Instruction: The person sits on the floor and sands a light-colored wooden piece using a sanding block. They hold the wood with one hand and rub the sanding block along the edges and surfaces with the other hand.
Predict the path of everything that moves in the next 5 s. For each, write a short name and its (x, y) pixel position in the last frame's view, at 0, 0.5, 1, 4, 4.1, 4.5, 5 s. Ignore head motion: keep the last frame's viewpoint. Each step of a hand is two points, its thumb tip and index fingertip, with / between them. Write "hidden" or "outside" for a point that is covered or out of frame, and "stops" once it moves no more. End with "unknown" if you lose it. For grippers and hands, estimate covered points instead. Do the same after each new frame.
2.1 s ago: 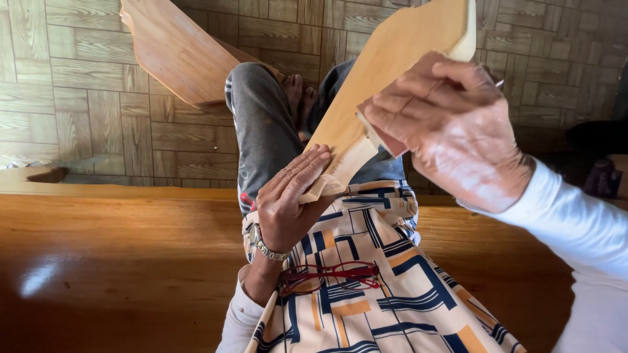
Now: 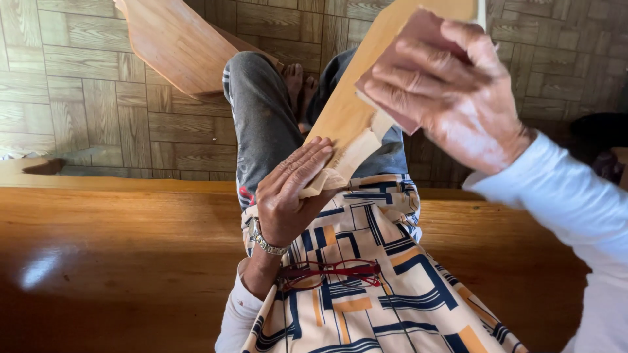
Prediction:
reddish sandpaper sanding block: (417, 71) (448, 58) (420, 106) (440, 55) (435, 64) (418, 101) (417, 98)
left hand: (346, 184)/(331, 151) (348, 181)/(344, 155) (335, 176)/(342, 154) (335, 175)/(328, 150) (331, 172)/(326, 149) (329, 167)/(325, 146) (326, 168)/(325, 147)
right hand: (458, 58)/(435, 35) (416, 100)/(435, 51) (431, 117)/(404, 96) (439, 51)/(421, 47) (411, 67)/(409, 59) (387, 109)/(375, 102) (391, 111)/(371, 99)

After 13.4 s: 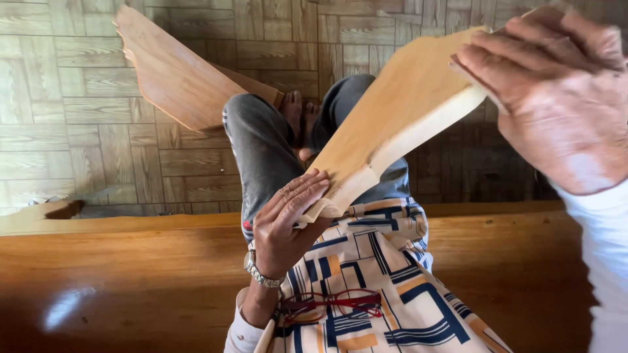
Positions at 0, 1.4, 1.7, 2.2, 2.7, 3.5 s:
light-colored shaped wooden board: (397, 110) (337, 107) (335, 111) (354, 104) (335, 104) (339, 105)
reddish sandpaper sanding block: (510, 57) (382, 76) (383, 82) (353, 109) (368, 75) (363, 73)
left hand: (336, 209)/(323, 184) (310, 126)/(303, 106) (312, 131)/(300, 115) (307, 143)/(281, 131) (303, 140)/(269, 135) (301, 146)/(269, 137)
right hand: (481, 66)/(462, 56) (342, 95)/(342, 62) (337, 107)/(330, 82) (298, 130)/(298, 111) (318, 98)/(305, 79) (317, 102)/(307, 79)

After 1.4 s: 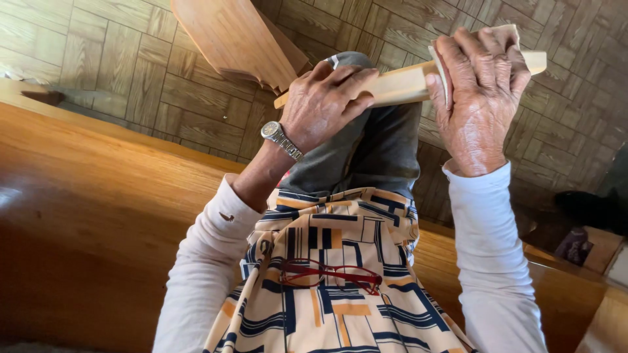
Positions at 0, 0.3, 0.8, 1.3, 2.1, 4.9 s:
light-colored shaped wooden board: (407, 84) (402, 88) (417, 89) (400, 82) (402, 85) (418, 60)
reddish sandpaper sanding block: (478, 67) (465, 76) (424, 91) (456, 63) (457, 58) (474, 55)
left hand: (371, 94)/(374, 71) (370, 100)/(366, 79) (353, 112)/(334, 89) (353, 106)/(322, 89) (347, 112)/(320, 91) (345, 91)/(331, 54)
right hand: (430, 71)/(441, 39) (406, 85)/(414, 57) (361, 92)/(370, 73) (395, 68)/(394, 43) (396, 71)/(398, 43) (475, 74)/(474, 40)

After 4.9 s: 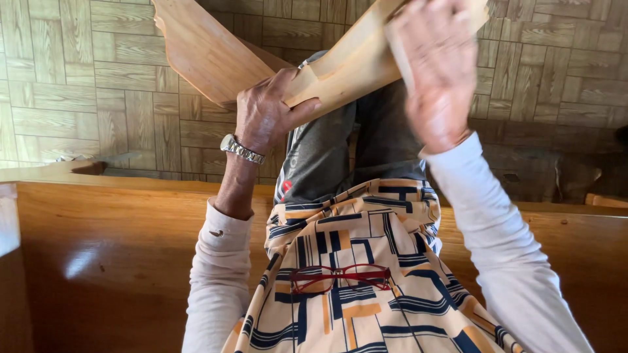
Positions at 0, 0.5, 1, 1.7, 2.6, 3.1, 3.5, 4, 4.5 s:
light-colored shaped wooden board: (378, 54) (385, 52) (407, 73) (414, 89) (408, 91) (427, 83) (423, 65) (431, 60) (438, 71)
reddish sandpaper sanding block: (427, 34) (383, 87) (386, 98) (369, 137) (480, 108) (368, 142) (441, 87) (412, 39) (455, 40)
left hand: (318, 103)/(296, 74) (323, 113)/(305, 89) (329, 126)/(314, 102) (325, 137)/(322, 118) (335, 146)/(318, 118) (327, 134)/(324, 110) (334, 125)/(324, 92) (328, 113)/(327, 81) (331, 112)/(328, 79)
right hand: (433, 52)/(423, 20) (366, 109)/(350, 93) (343, 103)/(331, 86) (340, 147)/(321, 127) (430, 112)/(416, 92) (342, 151)/(321, 135) (410, 107)/(393, 71) (370, 55)/(386, 11) (421, 36)/(404, 30)

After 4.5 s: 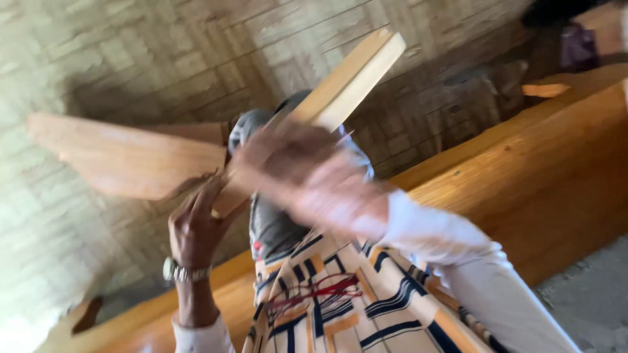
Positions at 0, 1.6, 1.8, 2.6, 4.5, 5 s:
light-colored shaped wooden board: (312, 116) (295, 136) (307, 137) (295, 138) (296, 116) (292, 121)
reddish sandpaper sanding block: (283, 152) (287, 152) (276, 174) (324, 120) hidden (266, 147)
left hand: (242, 202)/(220, 180) (237, 211)/(213, 199) (235, 212)/(218, 199) (254, 196)/(224, 185) (251, 175)/(221, 157) (279, 153)/(246, 147)
right hand: (249, 172)/(235, 169) (277, 179)/(254, 153) (244, 210)/(223, 202) (276, 145)/(261, 139) unknown

